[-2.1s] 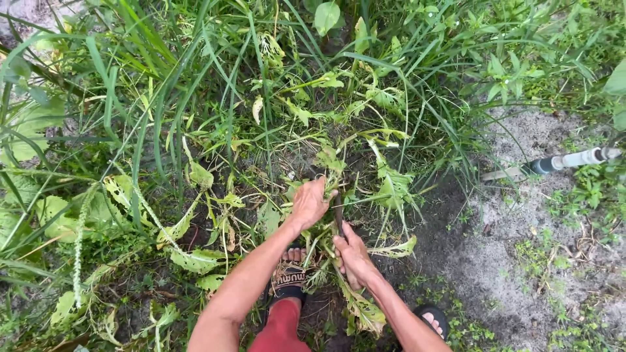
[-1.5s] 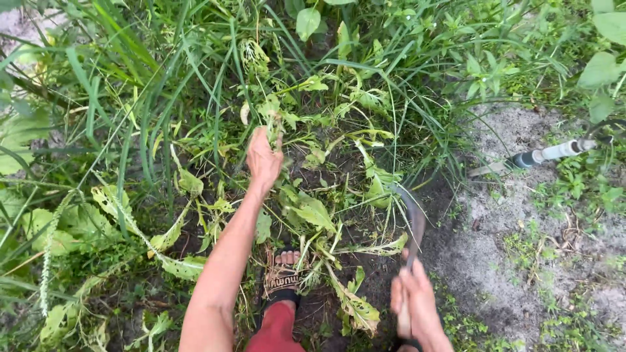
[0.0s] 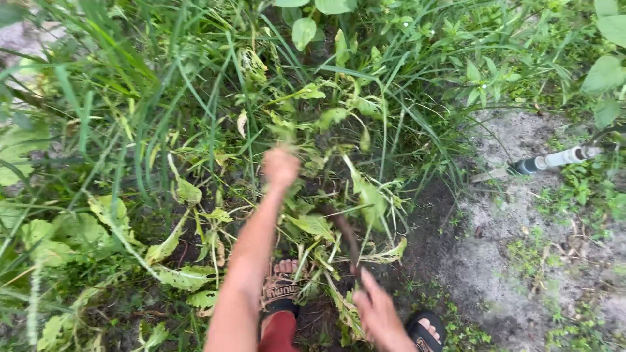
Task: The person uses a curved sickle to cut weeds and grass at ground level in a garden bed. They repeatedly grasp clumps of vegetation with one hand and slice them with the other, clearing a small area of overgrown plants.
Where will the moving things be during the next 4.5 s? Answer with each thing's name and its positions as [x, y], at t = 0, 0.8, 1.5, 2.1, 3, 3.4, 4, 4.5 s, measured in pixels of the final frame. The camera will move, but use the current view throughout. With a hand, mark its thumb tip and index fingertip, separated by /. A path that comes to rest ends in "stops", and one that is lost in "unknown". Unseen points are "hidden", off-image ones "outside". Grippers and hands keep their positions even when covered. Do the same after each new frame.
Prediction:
curved sickle with wooden handle: [352, 249] [332, 194] [328, 224] [330, 214] [311, 205] [273, 189] [312, 213] [244, 176]
bunch of leafy green weeds: [284, 139] [319, 163] [279, 163] [188, 189] [202, 193] [244, 147] [162, 186] [188, 166]
left hand: [290, 161]/[297, 154] [338, 189]/[323, 169] [288, 160]/[284, 166] [209, 190]/[181, 186] [224, 192]/[212, 184] [255, 153]/[240, 147] [168, 179]/[155, 179] [217, 160]/[183, 161]
right hand: [360, 287]/[361, 257] [326, 209]/[329, 193] [337, 256]/[334, 232] [322, 250]/[333, 214] [303, 234]/[319, 204] [277, 213]/[278, 181] [316, 240]/[317, 214] [245, 201]/[253, 174]

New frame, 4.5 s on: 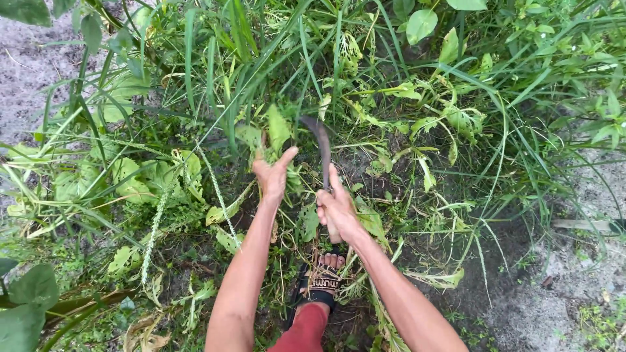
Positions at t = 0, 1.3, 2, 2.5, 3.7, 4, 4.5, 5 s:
curved sickle with wooden handle: [326, 166] [348, 204] [323, 178] [319, 164] [332, 211] [380, 215] [362, 151] [393, 95]
bunch of leafy green weeds: [272, 145] [224, 190] [293, 138] [280, 134] [262, 142] [233, 142] [263, 192] [280, 144]
left hand: [301, 145]/[267, 139] [228, 180]/[226, 183] [316, 152]/[288, 134] [291, 142]/[284, 132] [274, 143]/[266, 137] [249, 139]/[229, 129] [278, 179]/[278, 177] [303, 146]/[278, 145]
right hand: [322, 192]/[333, 166] [343, 237]/[355, 204] [319, 198]/[329, 173] [317, 189]/[326, 162] [344, 250]/[345, 219] [366, 249]/[384, 218] [362, 185]/[369, 162] [390, 124]/[400, 99]

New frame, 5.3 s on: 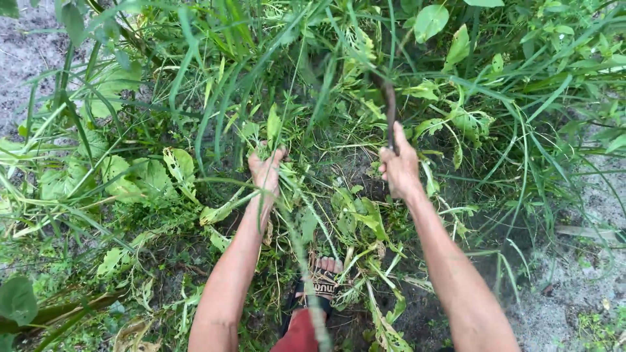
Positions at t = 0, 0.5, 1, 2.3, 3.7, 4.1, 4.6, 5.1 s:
curved sickle with wooden handle: [391, 117] [341, 162] [342, 168] [332, 195] [369, 226] [365, 194] [335, 218] [336, 230]
bunch of leafy green weeds: [271, 145] [295, 141] [294, 145] [314, 135] [246, 157] [301, 160] [313, 165] [273, 158]
left hand: [290, 148]/[274, 140] [321, 148]/[293, 132] [308, 148]/[298, 139] [319, 145]/[315, 140] [256, 145]/[244, 135] [316, 167]/[312, 163] [320, 169]/[312, 163] [275, 162]/[276, 164]
right hand: [384, 147]/[397, 122] [339, 186]/[348, 157] [337, 203]/[346, 175] [332, 221]/[340, 194] [356, 262]/[371, 232] [357, 208]/[359, 194] [331, 235]/[339, 205] [346, 273]/[342, 237]

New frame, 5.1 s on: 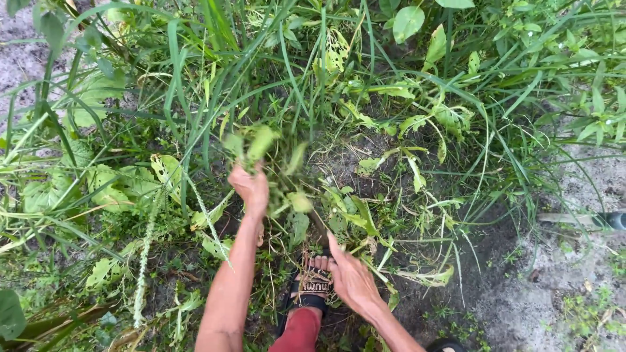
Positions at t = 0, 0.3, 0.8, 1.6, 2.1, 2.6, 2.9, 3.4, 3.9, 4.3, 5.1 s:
curved sickle with wooden handle: [323, 225] [337, 238] [340, 182] [320, 194] [392, 210] [362, 227] [350, 199] [299, 227] [346, 229] [311, 231] [307, 212]
bunch of leafy green weeds: [256, 156] [218, 148] [281, 147] [270, 141] [235, 133] [304, 189] [274, 175] [251, 169] [229, 164] [277, 182] [220, 170]
left hand: [258, 161]/[259, 163] [232, 149]/[207, 139] [310, 164]/[292, 147] [283, 150]/[281, 144] [251, 140]/[240, 133] [292, 206]/[302, 179] [279, 186]/[277, 189] [250, 180]/[249, 173] [242, 171]/[229, 166] [267, 202]/[268, 179] [245, 175]/[234, 163]
right hand: [335, 266]/[329, 231] [351, 281]/[350, 244] [337, 199]/[339, 184] [332, 226]/[331, 198] [389, 253]/[401, 223] [365, 264]/[373, 234] [346, 230]/[357, 198] [313, 261]/[310, 226] [349, 266]/[357, 235] [316, 260]/[321, 233] [313, 247]/[319, 213]

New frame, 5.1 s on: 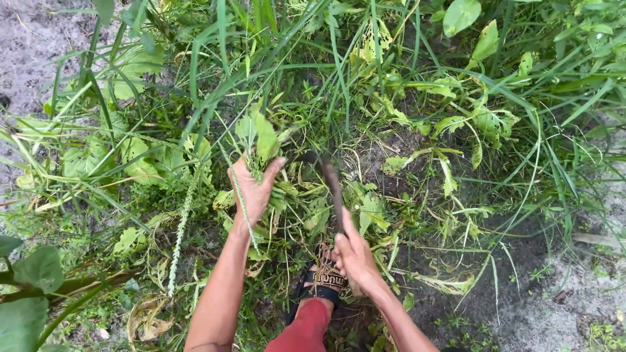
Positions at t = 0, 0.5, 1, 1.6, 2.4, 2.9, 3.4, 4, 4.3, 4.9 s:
curved sickle with wooden handle: [337, 203] [410, 188] [404, 194] [349, 194] [375, 140] [362, 156] [393, 210] [342, 142] [334, 167] [387, 168]
bunch of leafy green weeds: [260, 152] [290, 130] [341, 150] [304, 147] [321, 125] [329, 120] [292, 125] [291, 124] [299, 120] [272, 141]
left hand: [284, 159]/[274, 147] [299, 144]/[298, 145] [320, 150]/[336, 144] [307, 152]/[311, 146] [342, 134]/[327, 121] [334, 129]/[334, 120] [305, 133]/[286, 124] [320, 134]/[291, 123] [305, 131]/[296, 129] [287, 140]/[277, 132]
right hand: [340, 238]/[349, 206] [389, 214]/[409, 194] [388, 225]/[406, 204] [361, 219]/[360, 195] [367, 158]/[377, 143] [360, 185]/[367, 163] [392, 252]/[403, 219] [342, 166]/[350, 139] [339, 195]/[341, 167] [373, 195]/[386, 166]

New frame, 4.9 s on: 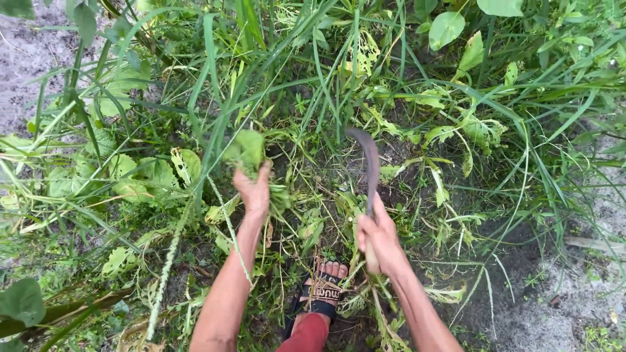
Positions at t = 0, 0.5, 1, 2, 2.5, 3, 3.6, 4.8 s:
curved sickle with wooden handle: [372, 188] [325, 195] [400, 213] [383, 227] [370, 196] [279, 199] [462, 274] [443, 262]
bunch of leafy green weeds: [252, 161] [261, 146] [333, 166] [278, 168] [229, 209] [232, 163] [367, 192] [380, 183]
left hand: [268, 159]/[257, 151] [275, 144]/[267, 147] [316, 164]/[331, 156] [285, 172]/[286, 160] [253, 198]/[233, 207] [255, 168]/[237, 165] [394, 213]/[385, 193] [389, 194]/[386, 193]
right hand: [358, 217]/[372, 185] [331, 235]/[336, 200] [388, 246]/[401, 219] [393, 260]/[392, 231] [362, 237]/[379, 196] [298, 231]/[291, 196] [435, 315]/[469, 283] [446, 308]/[451, 280]

